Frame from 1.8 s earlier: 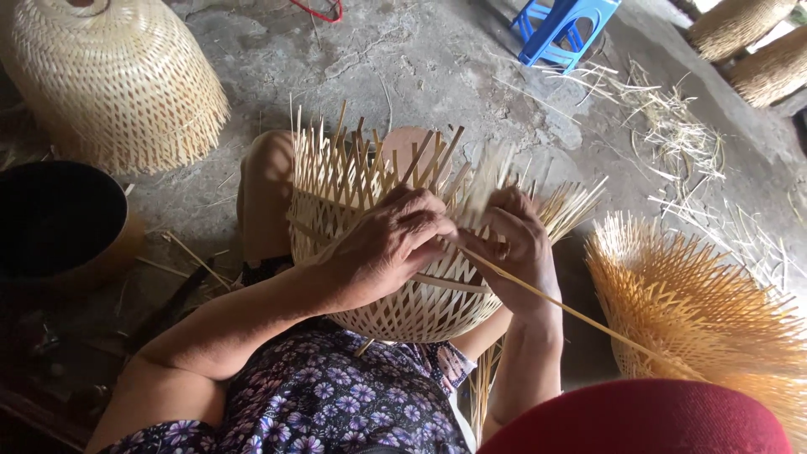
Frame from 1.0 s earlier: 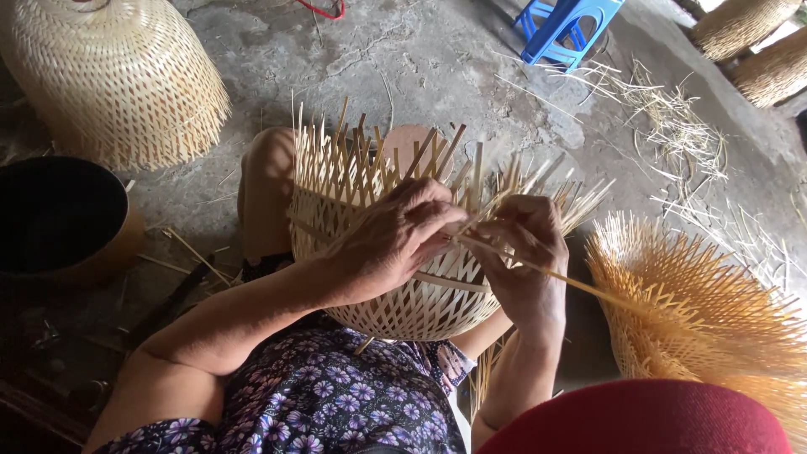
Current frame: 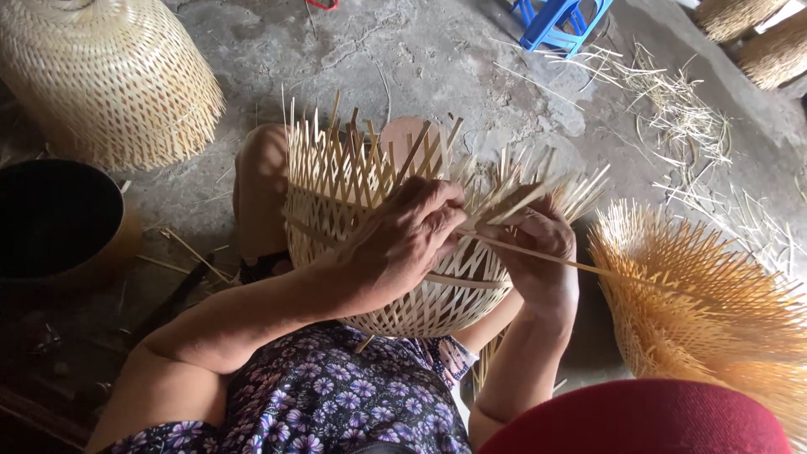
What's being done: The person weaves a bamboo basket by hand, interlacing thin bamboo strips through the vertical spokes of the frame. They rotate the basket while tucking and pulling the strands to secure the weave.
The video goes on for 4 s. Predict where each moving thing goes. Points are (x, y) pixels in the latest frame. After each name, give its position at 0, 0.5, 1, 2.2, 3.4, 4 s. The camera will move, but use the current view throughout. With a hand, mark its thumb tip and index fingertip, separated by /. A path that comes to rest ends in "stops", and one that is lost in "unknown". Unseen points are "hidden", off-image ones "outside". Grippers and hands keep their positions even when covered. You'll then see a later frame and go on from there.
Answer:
long thin bamboo weaving strip: (574, 265) (583, 289) (579, 263) (579, 262) (568, 253) (566, 251)
left hand: (461, 242)/(462, 216) (463, 247)/(460, 233) (464, 239)/(481, 219) (460, 240)/(468, 209) (464, 238)/(466, 202) (464, 237)/(465, 202)
right hand: (489, 230)/(497, 210) (472, 229)/(478, 221) (468, 226)/(470, 209) (479, 226)/(494, 200) (432, 291)/(443, 296) (426, 297)/(425, 303)

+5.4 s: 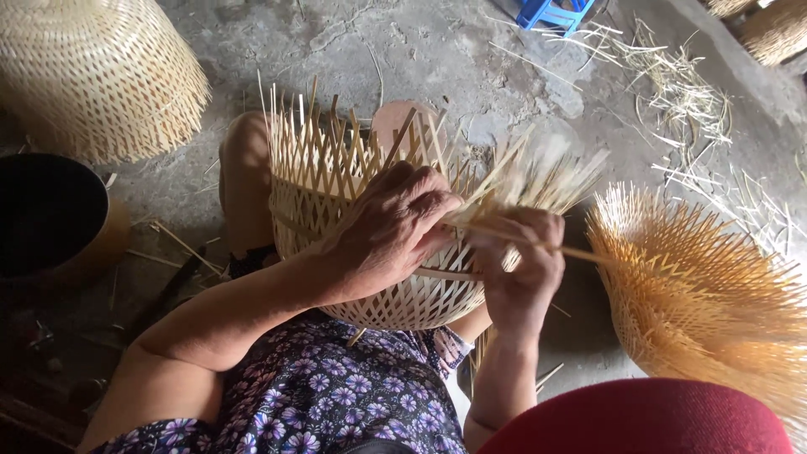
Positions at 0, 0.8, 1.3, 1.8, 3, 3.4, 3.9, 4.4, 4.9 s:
long thin bamboo weaving strip: (567, 251) (571, 259) (587, 281) (574, 280) (531, 228) (603, 253) (547, 231) (501, 222) (491, 227)
left hand: (447, 241)/(454, 205) (448, 246)/(453, 212) (450, 249)/(454, 220) (448, 240)/(440, 215) (433, 228)/(431, 214) (443, 226)/(431, 213) (447, 221)/(438, 190) (451, 193)/(438, 179) (443, 259)/(446, 217)
right hand: (471, 236)/(479, 220) (500, 205)/(497, 205) (454, 215)/(458, 200) (460, 218)/(466, 209) (442, 235)/(448, 219) (481, 219)/(501, 210) (482, 225)/(497, 220) (476, 228)/(490, 223) (477, 235)/(486, 233)

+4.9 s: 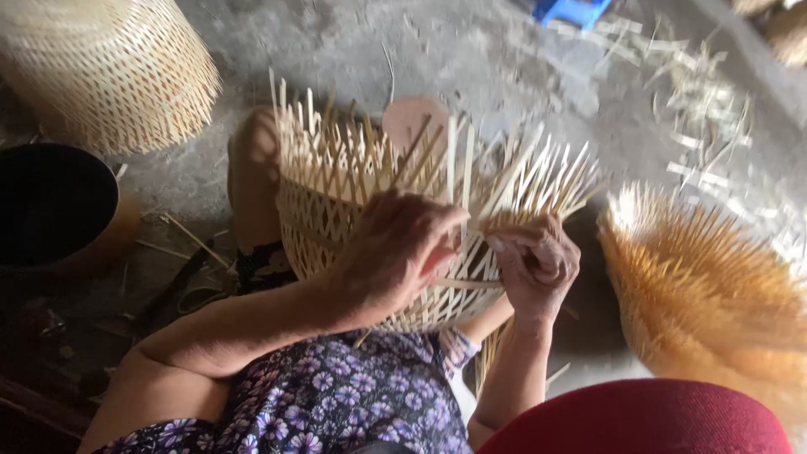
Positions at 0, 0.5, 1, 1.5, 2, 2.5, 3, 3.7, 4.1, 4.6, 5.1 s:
long thin bamboo weaving strip: (504, 228) (505, 230) (500, 225) (494, 224) (490, 221) (491, 222) (495, 220) (491, 223) (492, 228) (487, 223) (528, 245)
left hand: (455, 259)/(459, 217) (433, 291)/(452, 264) (417, 344)/(439, 279) (425, 328)/(445, 261) (422, 309)/(447, 246) (424, 305)/(449, 246) (427, 212)/(428, 186) (466, 196)/(460, 182) (474, 210)/(471, 194) (426, 224)/(452, 189) (394, 229)/(395, 205)
right hand: (490, 236)/(500, 234) (482, 231)/(496, 230) (479, 229)/(491, 222) (473, 252)/(485, 227) (470, 237)/(480, 218) (492, 221)/(494, 205) (498, 222)/(498, 220) (499, 223)/(502, 223) (493, 225)/(498, 224) (493, 226)/(501, 224) (547, 282)/(561, 263)

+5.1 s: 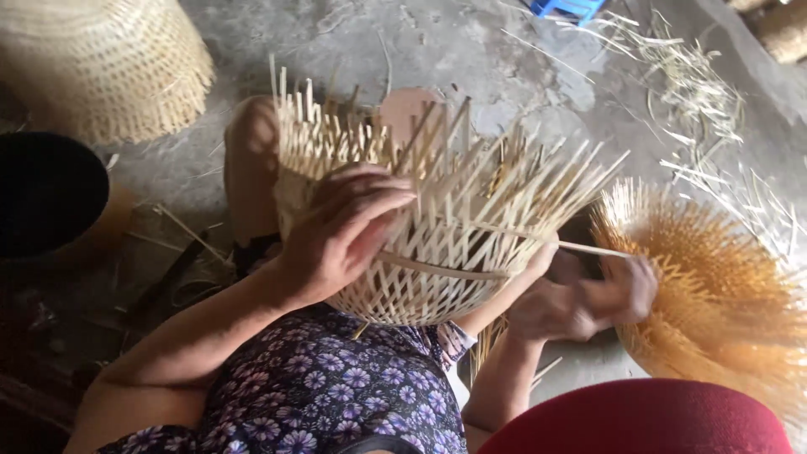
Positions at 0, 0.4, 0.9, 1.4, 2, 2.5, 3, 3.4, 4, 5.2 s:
long thin bamboo weaving strip: (536, 238) (548, 243) (545, 234) (553, 247) (571, 272) (565, 273) (569, 268) (574, 270) (581, 268) (581, 269)
left hand: (400, 219)/(402, 194) (285, 146)/(274, 116) (286, 138)/(288, 119) (433, 224)/(439, 203) stops
right hand: (554, 276)/(569, 258) (551, 250)/(546, 223) (560, 260)/(572, 232) (522, 220)/(537, 197) (485, 217)/(501, 200) (462, 236)/(471, 219) (472, 229)/(480, 212) (467, 232)/(478, 202) (476, 204)/(484, 185) (481, 215)/(495, 197)

